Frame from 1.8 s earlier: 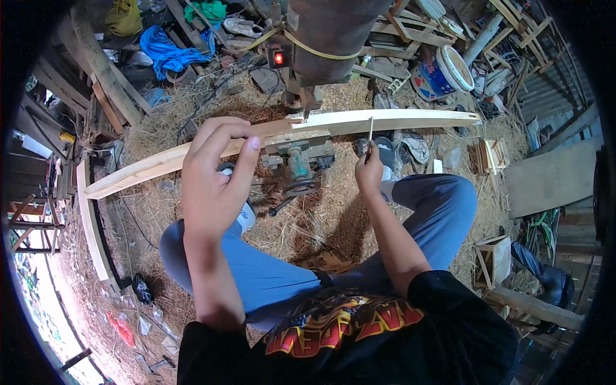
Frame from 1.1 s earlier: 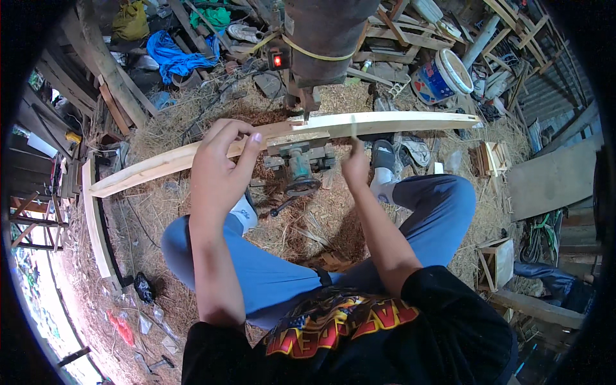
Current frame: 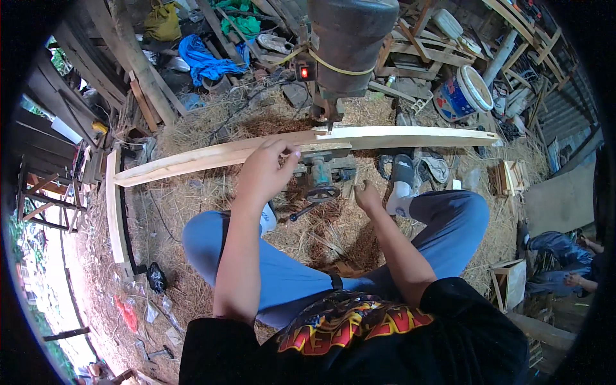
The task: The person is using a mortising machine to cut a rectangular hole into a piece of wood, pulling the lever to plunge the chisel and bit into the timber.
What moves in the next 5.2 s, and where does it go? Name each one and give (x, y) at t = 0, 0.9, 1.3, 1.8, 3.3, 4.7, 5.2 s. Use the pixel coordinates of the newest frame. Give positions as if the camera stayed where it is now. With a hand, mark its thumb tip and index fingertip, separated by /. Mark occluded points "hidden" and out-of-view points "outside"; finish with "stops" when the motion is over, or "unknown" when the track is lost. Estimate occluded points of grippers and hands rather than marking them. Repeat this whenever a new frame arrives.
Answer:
metal handwheel with black crank handle: (321, 193) (308, 202) (313, 201) (313, 198) (312, 197) (315, 196) (319, 197)
left hand: (298, 154)/(291, 152) (295, 210)/(286, 215) (300, 216)/(291, 217) (302, 214)/(292, 218) (303, 212)/(289, 217) (308, 204)/(311, 210) (318, 204)/(322, 205)
right hand: (355, 185)/(365, 181) (342, 193)/(344, 190) (330, 194)/(332, 190) (329, 194)/(331, 191) (329, 192)/(332, 187) (355, 171)/(355, 168) (371, 167)/(369, 165)

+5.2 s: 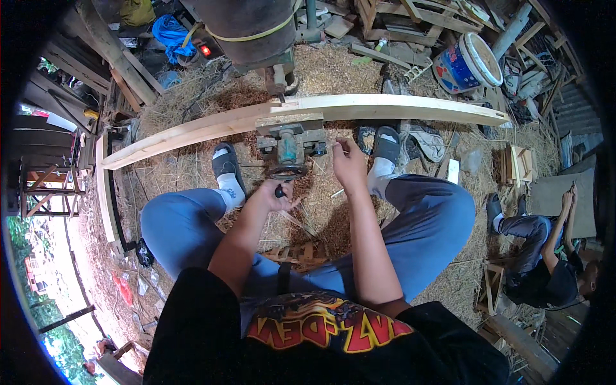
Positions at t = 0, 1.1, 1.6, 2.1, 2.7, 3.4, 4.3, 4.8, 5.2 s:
left hand: (286, 180)/(289, 182) (297, 174)/(297, 178) (296, 175)/(297, 178) (295, 177)/(295, 181) (299, 175)/(299, 178) (300, 178)/(306, 181) (227, 65)/(204, 31) (287, 59)/(257, 17) (254, 61)/(234, 24)
right hand: (336, 143)/(338, 141) (342, 152)/(342, 149) (340, 154)/(342, 150) (342, 154)/(344, 151) (342, 151)/(343, 148) (341, 152)/(342, 150) outside unknown

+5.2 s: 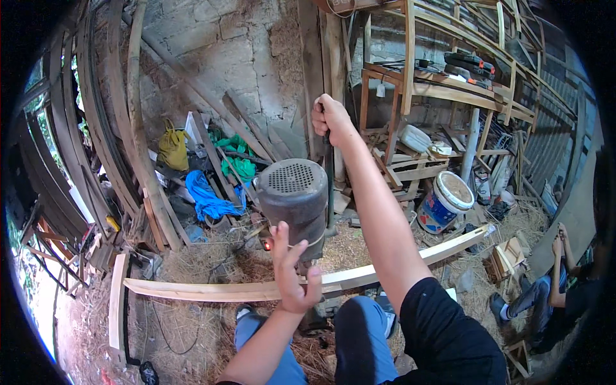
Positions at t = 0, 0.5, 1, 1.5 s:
mortiser lever with black grip: (327, 142) (333, 159) (339, 178) (339, 187)
left hand: (313, 265)/(302, 242) (299, 258)/(294, 242) (282, 259)/(281, 248) (277, 262)/(279, 264)
right hand: (319, 101)/(317, 111) (328, 106)/(324, 119) (341, 127)/(335, 144) (337, 123)/(338, 148)

